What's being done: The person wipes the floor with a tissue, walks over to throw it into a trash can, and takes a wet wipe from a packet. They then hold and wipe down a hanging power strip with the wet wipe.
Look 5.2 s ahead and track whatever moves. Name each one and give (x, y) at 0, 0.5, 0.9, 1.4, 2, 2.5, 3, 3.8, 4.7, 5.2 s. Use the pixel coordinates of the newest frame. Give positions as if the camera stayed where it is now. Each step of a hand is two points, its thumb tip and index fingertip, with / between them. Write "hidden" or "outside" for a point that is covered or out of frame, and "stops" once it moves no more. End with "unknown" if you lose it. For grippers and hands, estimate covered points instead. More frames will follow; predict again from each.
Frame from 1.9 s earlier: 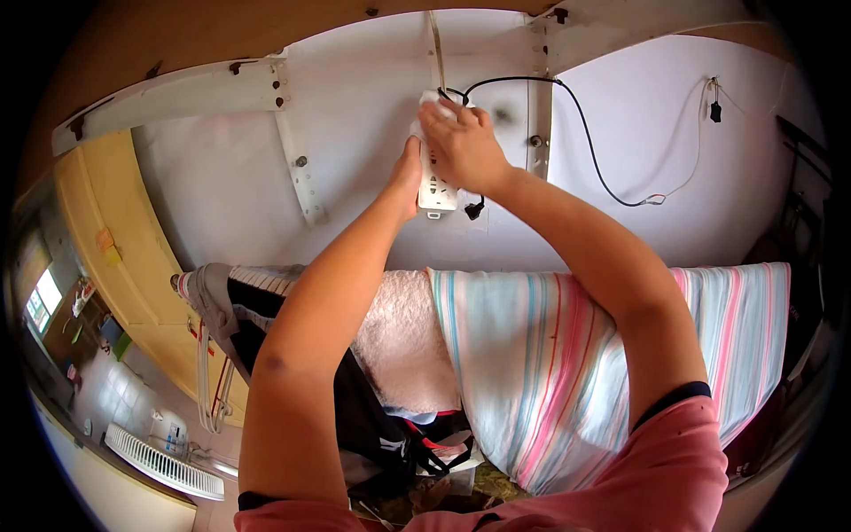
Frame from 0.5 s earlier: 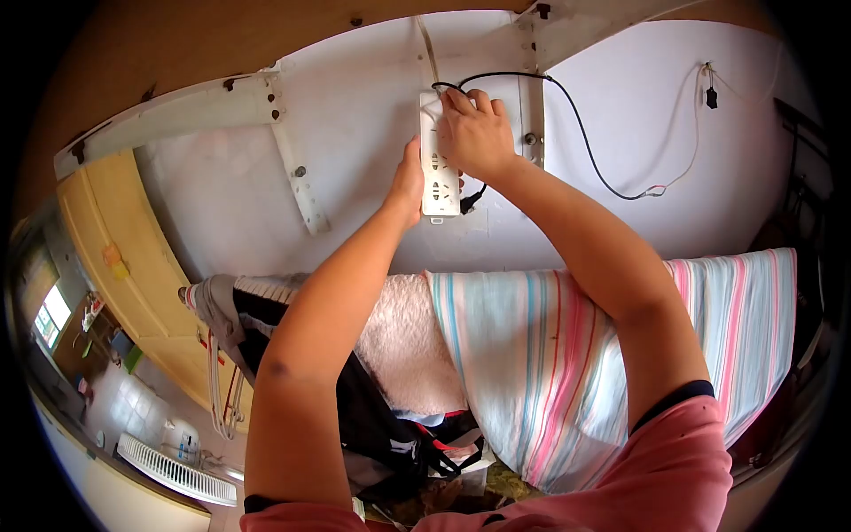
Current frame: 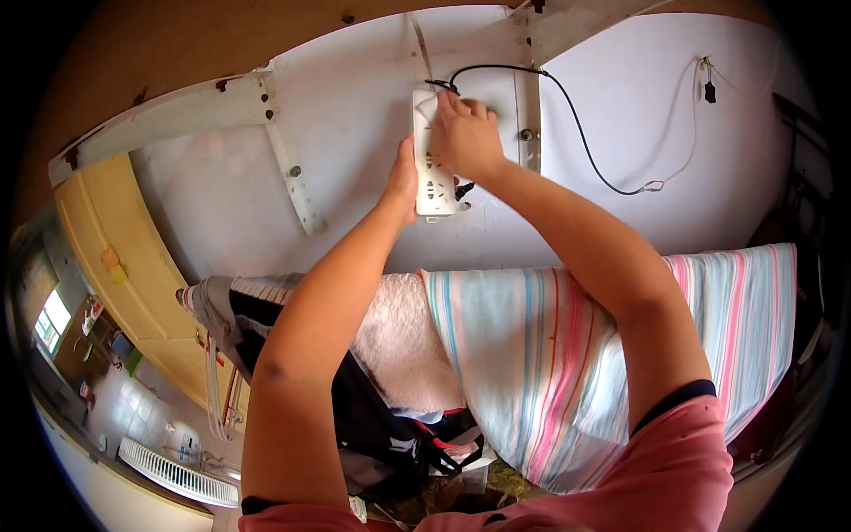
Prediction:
white wet wipe: (436, 112) (441, 121) (442, 124) (428, 135) (442, 119) (486, 129) (426, 138) (429, 143) (420, 155) (423, 151)
left hand: (415, 135)/(446, 147) (413, 133)/(447, 146) (410, 133)/(442, 145) (398, 134)/(427, 144) (411, 133)/(447, 149) (405, 133)/(443, 149) (407, 133)/(443, 148) (406, 137)/(433, 142) stops
right hand: (439, 123)/(449, 94) (444, 131)/(447, 98) (444, 127)/(439, 104) (438, 176)/(439, 158) (444, 144)/(446, 140) (482, 109)/(487, 103) (443, 160)/(428, 144) (443, 168)/(422, 144) (440, 177)/(412, 160) (445, 170)/(415, 153)

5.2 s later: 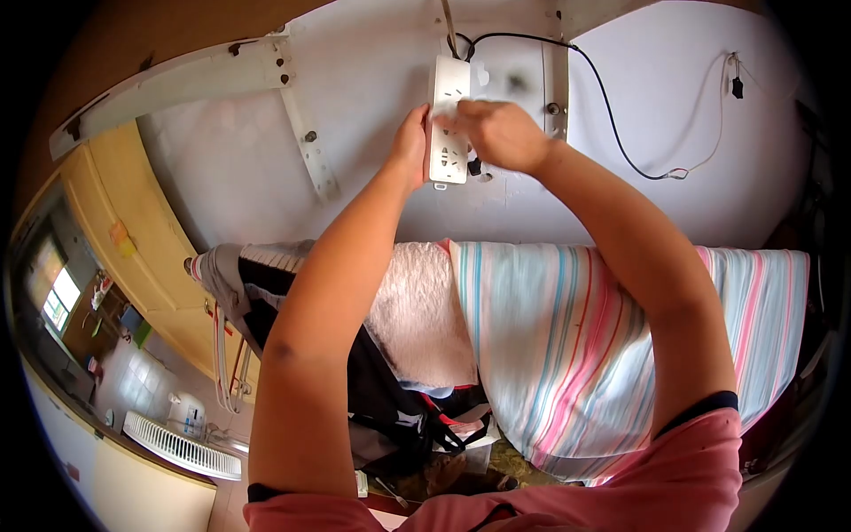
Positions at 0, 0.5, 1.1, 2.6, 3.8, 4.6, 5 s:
white wet wipe: (448, 117) (445, 123) (442, 81) (454, 106) (441, 105) stops
right hand: (470, 138)/(440, 119) (464, 144)/(434, 129) (461, 102)/(435, 77) (449, 111)/(457, 106) (446, 111)/(447, 103) (451, 107)/(451, 98) (443, 112)/(445, 104)

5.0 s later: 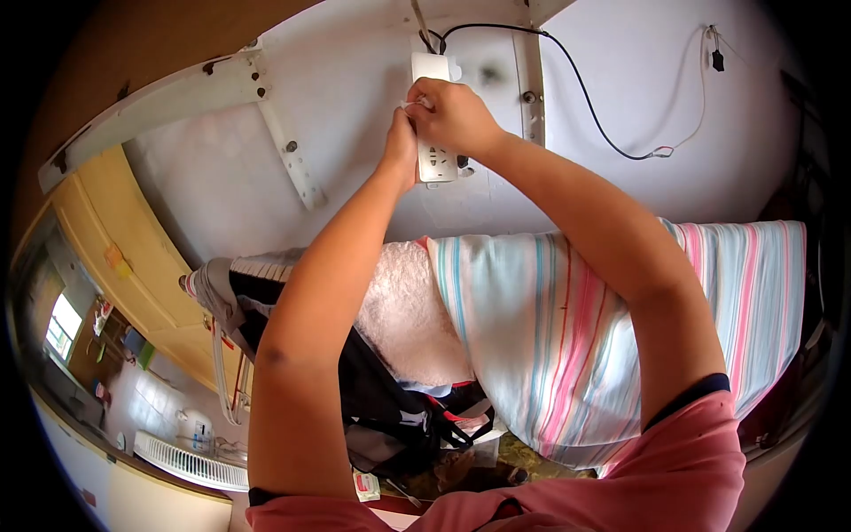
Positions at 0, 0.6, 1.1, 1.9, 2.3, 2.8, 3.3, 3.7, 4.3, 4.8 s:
white power strip: (433, 120) (429, 119) (427, 119) (430, 119) (434, 119) (428, 120) (425, 120) (425, 119) (411, 119) (408, 119)
white wet wipe: (414, 105) (444, 111) (450, 108) (487, 96) (482, 92) (467, 97) (447, 105) (451, 112) (422, 161) (430, 158)
right hand: (414, 110)/(416, 102) (445, 115)/(443, 107) (451, 117)/(449, 108) (473, 96)/(481, 94) (467, 85)/(474, 80) (460, 82)/(461, 73) (447, 111)/(446, 105) (445, 117)/(441, 112) (427, 170)/(421, 167) (421, 158)/(417, 154)

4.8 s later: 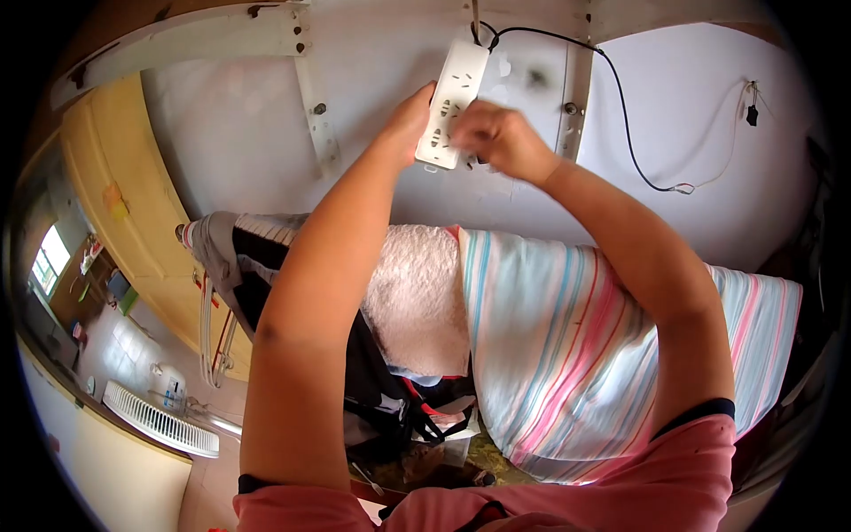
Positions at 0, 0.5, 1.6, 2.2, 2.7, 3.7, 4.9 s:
white wet wipe: (472, 146) (494, 99) (474, 118) (488, 106) (498, 96) (444, 115) (434, 161)
right hand: (463, 145)/(460, 140) (481, 102)/(478, 96) (471, 116)/(468, 111) (449, 208)/(440, 209) (503, 87)/(500, 79) (462, 118)/(453, 106) (451, 151)/(444, 146)

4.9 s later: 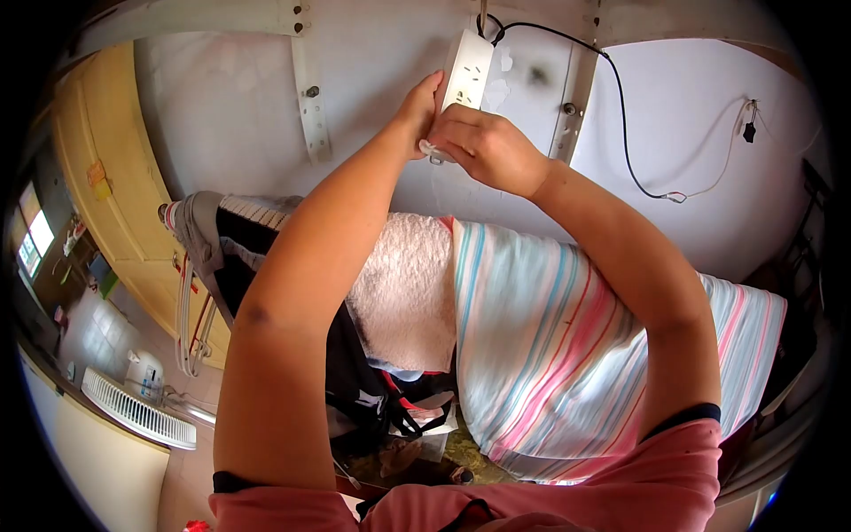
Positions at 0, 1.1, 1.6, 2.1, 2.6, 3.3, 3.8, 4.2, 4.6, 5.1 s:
white wet wipe: (431, 149) (451, 150) (445, 151) (438, 147) (523, 108) (483, 88) (466, 75) (467, 83) (466, 91) (468, 77)
right hand: (449, 141)/(442, 135) (462, 154)/(459, 146) (457, 156)/(457, 149) (446, 155)/(448, 149) (508, 97)/(515, 97) (479, 81)/(478, 76) (463, 71)/(460, 64) (468, 85)/(464, 81) (458, 94)/(454, 88) (465, 80)/(462, 76)

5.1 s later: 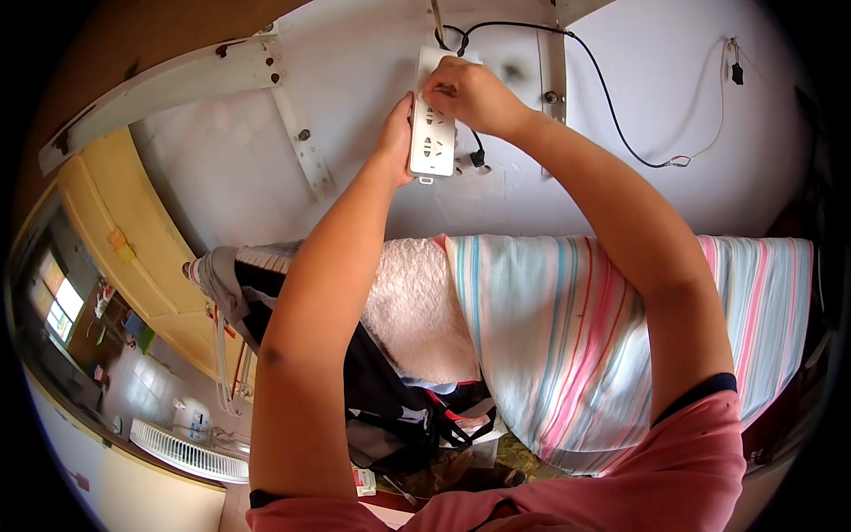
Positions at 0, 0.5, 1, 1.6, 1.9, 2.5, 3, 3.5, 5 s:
white wet wipe: (436, 93) (422, 127) (430, 106) (431, 103) (433, 92) (461, 82) (440, 126) (446, 104) (443, 111)
right hand: (433, 97)/(430, 94) (421, 122)/(417, 117) (431, 106)/(426, 102) (429, 104)/(426, 102) (432, 98)/(430, 94) (451, 76)/(454, 75) (440, 133)/(436, 134) (440, 113)/(438, 108) (439, 117)/(436, 113)

